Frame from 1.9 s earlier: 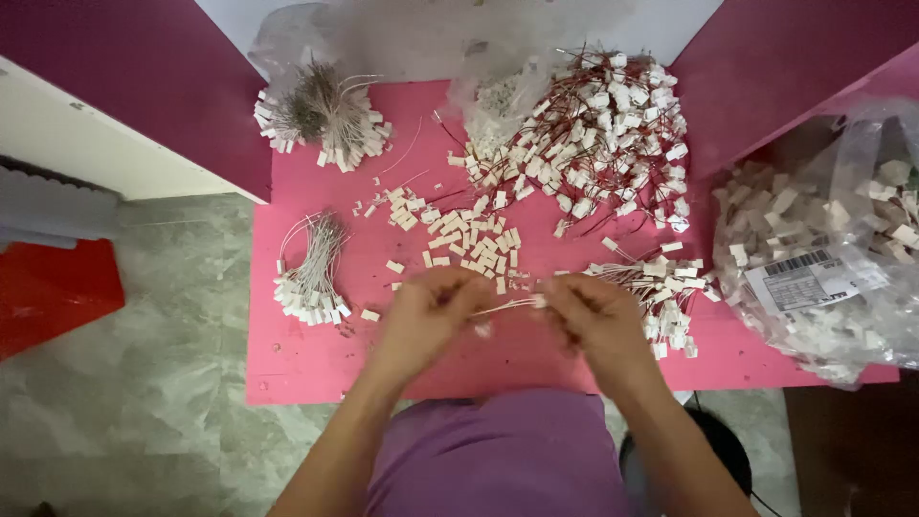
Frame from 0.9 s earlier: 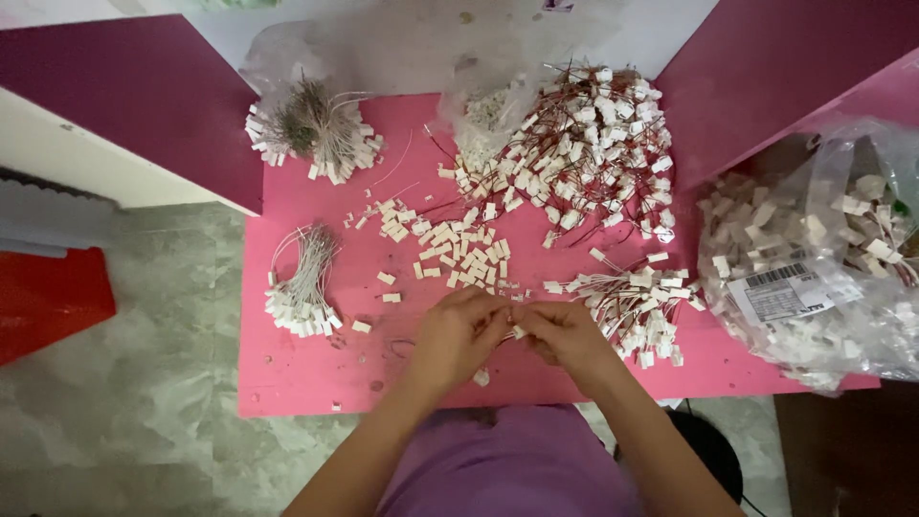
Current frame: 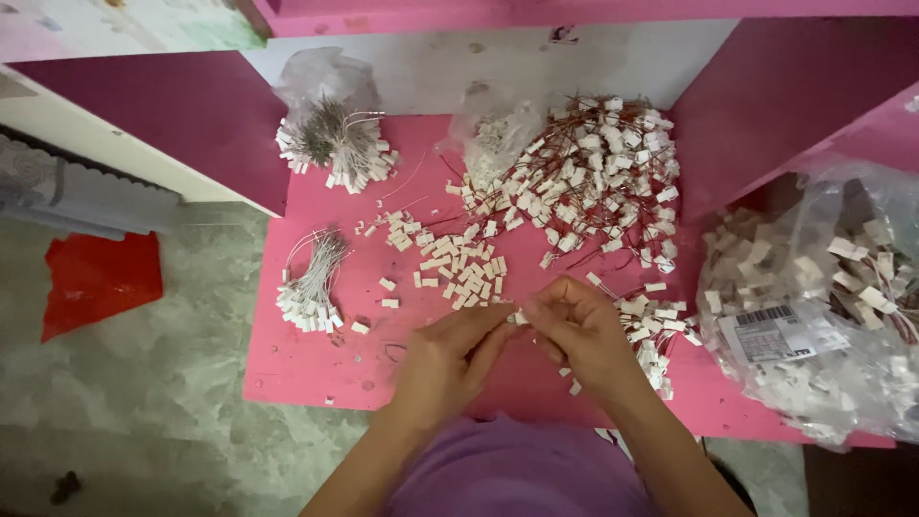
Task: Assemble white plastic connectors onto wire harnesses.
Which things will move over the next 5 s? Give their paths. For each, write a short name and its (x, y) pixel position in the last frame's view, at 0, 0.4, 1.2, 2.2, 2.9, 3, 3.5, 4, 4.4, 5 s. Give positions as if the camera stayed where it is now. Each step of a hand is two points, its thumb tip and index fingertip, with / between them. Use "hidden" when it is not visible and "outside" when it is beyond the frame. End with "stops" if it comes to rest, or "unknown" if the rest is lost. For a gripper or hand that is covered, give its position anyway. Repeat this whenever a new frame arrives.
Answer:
red and white wire harness with connectors: (517, 319) (531, 327) (643, 306) hidden hidden hidden hidden hidden hidden hidden
red wire with white plug: hidden hidden hidden (536, 256) (519, 300) (511, 299) (507, 322) (513, 307) (508, 306) (482, 345)
left hand: (503, 331)/(506, 311) (527, 335)/(529, 317) (497, 235)/(491, 232) (519, 258)/(526, 250) (509, 282)/(510, 282) (494, 266)/(496, 270) (522, 308)/(519, 309) (516, 309)/(513, 310) (510, 309)/(511, 306) (507, 309)/(509, 313)
right hand: (532, 306)/(536, 316) (539, 309)/(543, 325) (667, 302)/(675, 311) (556, 260)/(551, 255) (529, 304)/(516, 312) (524, 316)/(513, 325) (546, 290)/(535, 280) (540, 294)/(525, 288) stops

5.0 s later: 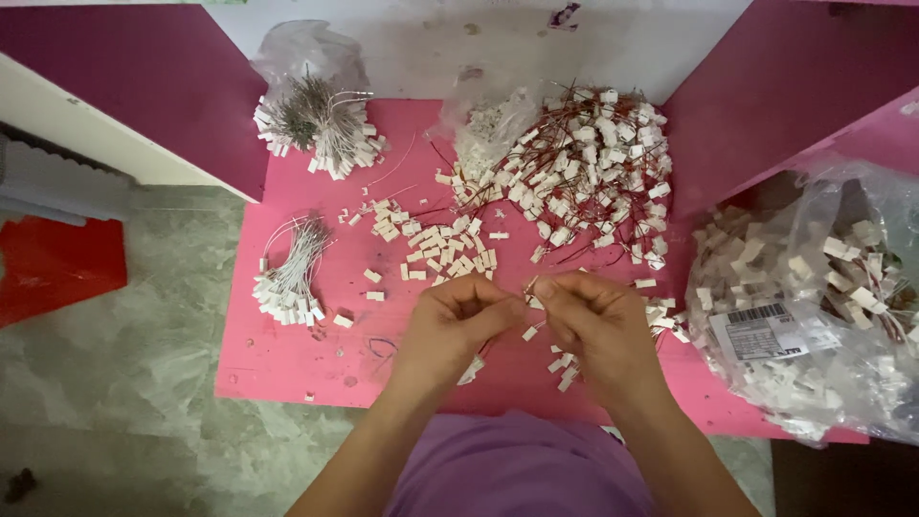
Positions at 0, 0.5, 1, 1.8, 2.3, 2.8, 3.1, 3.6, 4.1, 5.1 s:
red wire with white plug: (488, 345) (494, 346) (483, 351) (475, 371) (475, 371) (476, 368) (477, 364) (479, 367) (470, 379) (506, 363)
white plastic connector housing: hidden hidden (556, 308) (549, 315) (547, 305) (555, 318) (552, 321) (545, 316) (531, 321) (534, 337)
left hand: (516, 308)/(517, 312) (526, 312)/(520, 317) (505, 311)/(507, 316) (511, 341)/(501, 348) (510, 343)/(500, 350) (517, 344)/(506, 350) (518, 338)/(505, 347) (529, 330)/(528, 339) (519, 326)/(511, 336) (518, 318)/(521, 308)
right hand: (547, 289)/(532, 291) (544, 285)/(532, 295) (554, 277)/(533, 273) (558, 301)/(540, 308) (569, 304)/(543, 296) (577, 305)/(551, 305) (574, 308)/(546, 310) (559, 310)/(538, 307) (545, 314)/(529, 309) (543, 318)/(533, 334)

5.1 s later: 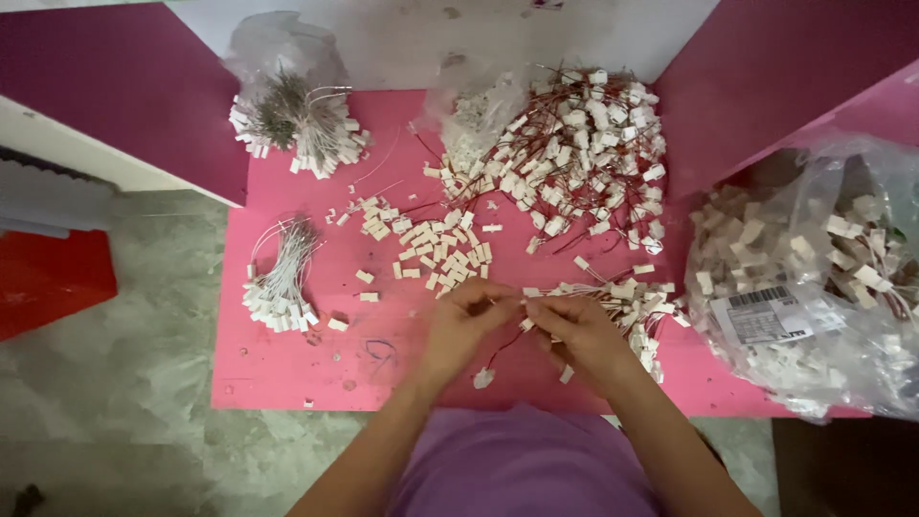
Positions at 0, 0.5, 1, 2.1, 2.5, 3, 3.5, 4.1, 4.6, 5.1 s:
red wire with white plug: (500, 352) (511, 323) (507, 317) (494, 306) (507, 339) (445, 363) (495, 380) (512, 361) (517, 338) (493, 334)
white wire with small plug: (264, 236) (264, 236) (264, 236) (302, 238) (291, 225) (421, 271) (481, 251) (473, 253) (498, 277) (501, 272)
white plastic connector housing: (527, 325) (525, 315) (529, 308) (540, 294) (537, 303) (459, 324) (503, 343) (527, 321) (546, 293) (531, 293)
left hand: (510, 307)/(513, 296) (515, 322)/(519, 304) (517, 321)/(520, 299) (282, 266)/(279, 269) (282, 234)/(273, 234) (439, 305)/(443, 262) (475, 295)/(483, 289) (473, 248)/(482, 251) (498, 286)/(511, 287) (499, 293)/(507, 300)
right hand: (535, 306)/(526, 322) (537, 303)/(529, 307) (543, 295)/(541, 301) (552, 285)/(548, 290) (540, 278)/(533, 285) (457, 293)/(442, 295) (492, 318)/(481, 320) (512, 299)/(500, 284) (541, 262)/(531, 260) (538, 267)/(527, 275)

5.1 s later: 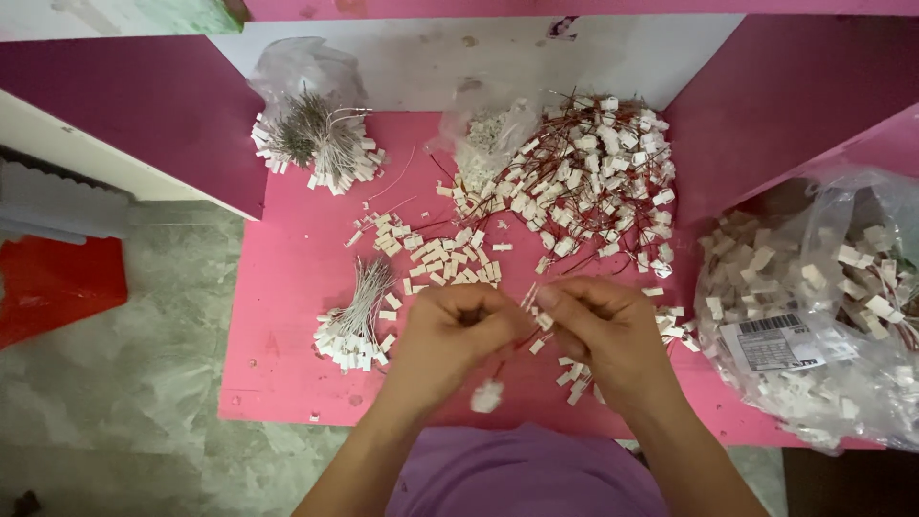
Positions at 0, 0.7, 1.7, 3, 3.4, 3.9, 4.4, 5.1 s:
red wire with white plug: (507, 360) hidden hidden (524, 382) (498, 359) (506, 330) (530, 357) hidden
white wire with small plug: (523, 306) (482, 369) hidden (520, 390) (485, 373) (503, 336) (524, 356) hidden
white plastic connector housing: (544, 320) (532, 325) (525, 326) (540, 342) (535, 323) (534, 316) (563, 330) hidden
left hand: (515, 322)/(523, 328) (519, 337)/(517, 352) (523, 333)/(511, 335) (517, 324)/(518, 314) (517, 326)/(521, 308) (530, 331)/(529, 306) (517, 339)/(515, 322) (400, 298)/(398, 296)
right hand: (552, 295)/(541, 302) (539, 309)/(532, 304) (532, 313)/(525, 317) (538, 311)/(530, 324) (537, 306)/(531, 314) (541, 297)/(540, 307) (572, 316)/(567, 317) (613, 286)/(621, 279)

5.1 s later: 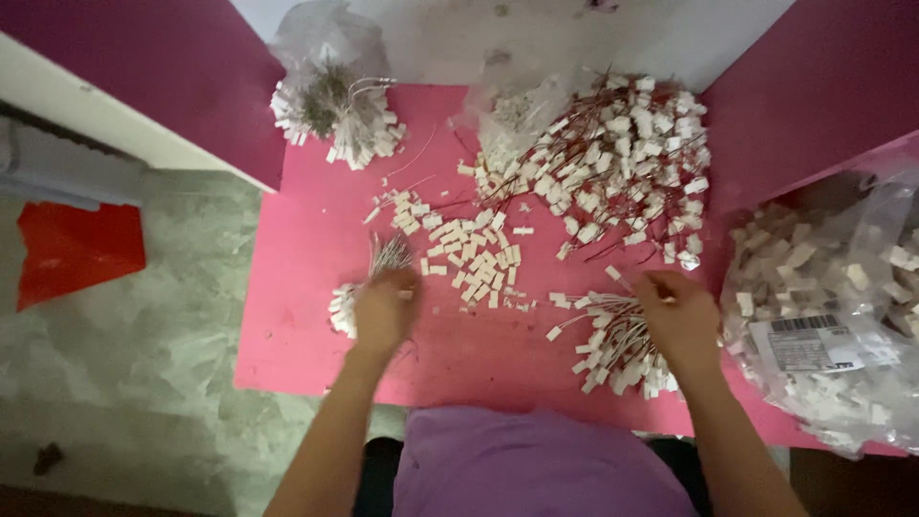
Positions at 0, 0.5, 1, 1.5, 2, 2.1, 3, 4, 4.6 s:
red wire with white plug: hidden hidden (512, 234) (501, 258) (518, 284) (511, 296) (504, 355) (477, 361) (468, 370)
white plastic connector housing: hidden hidden hidden hidden hidden hidden hidden (563, 293) (559, 311)
left hand: (417, 284)/(416, 281) (505, 254)/(496, 251) (477, 252)/(480, 265) (460, 247)/(471, 280) (512, 282)/(512, 277) (507, 276)/(514, 278) (524, 305)/(540, 316) (513, 320)/(520, 330) (522, 336)/(515, 346)
right hand: (637, 282)/(645, 275) (564, 290)/(552, 296) (527, 281)/(529, 254) (536, 272)/(527, 275) (521, 300)/(519, 290) (512, 309)/(511, 299) (549, 285)/(542, 295) (575, 303)/(554, 273) (577, 293)/(563, 310)

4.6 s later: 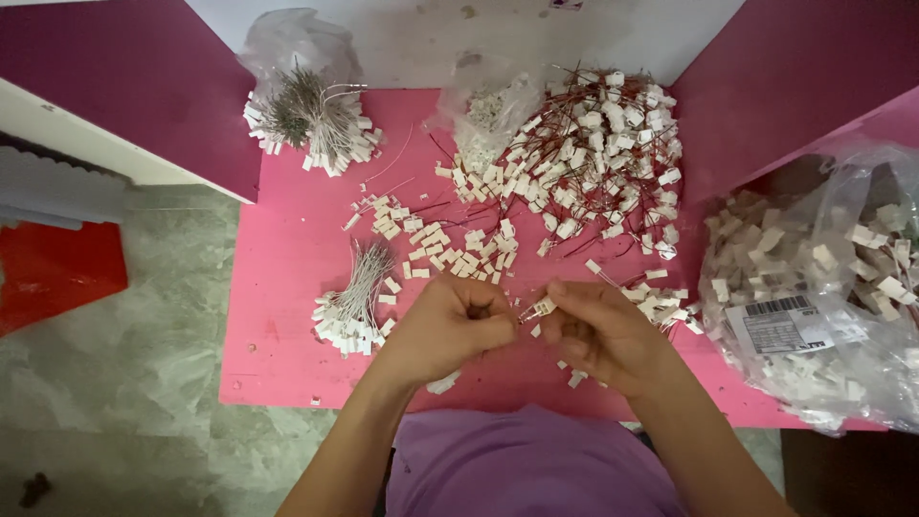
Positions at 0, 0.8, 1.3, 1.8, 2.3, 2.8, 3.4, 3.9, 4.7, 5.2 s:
red wire with white plug: (454, 371) (457, 374) (501, 309) (508, 309) (509, 311) (487, 353) (511, 374) (495, 310) (492, 331) (521, 342)
white plastic connector housing: (544, 306) (524, 310) (523, 304) (556, 290) (550, 298) (525, 326) (536, 331) (525, 302) (515, 324) (548, 306)
left hand: (507, 334)/(501, 344) (514, 320)/(504, 335) (507, 315)/(508, 323) (379, 295)/(387, 297) (447, 317)/(444, 309) (502, 308)/(503, 298) (514, 314)/(520, 304) (518, 319)/(518, 298) (500, 330)/(501, 308) (390, 354)/(385, 321)
right hand: (561, 287)/(547, 304) (538, 291)/(523, 307) (537, 291)/(525, 314) (563, 279)/(557, 291) (559, 282)/(548, 290) (527, 306)/(523, 322) (536, 307)/(531, 313) (547, 291)/(539, 294) (525, 304)/(519, 314) (552, 281)/(545, 297)

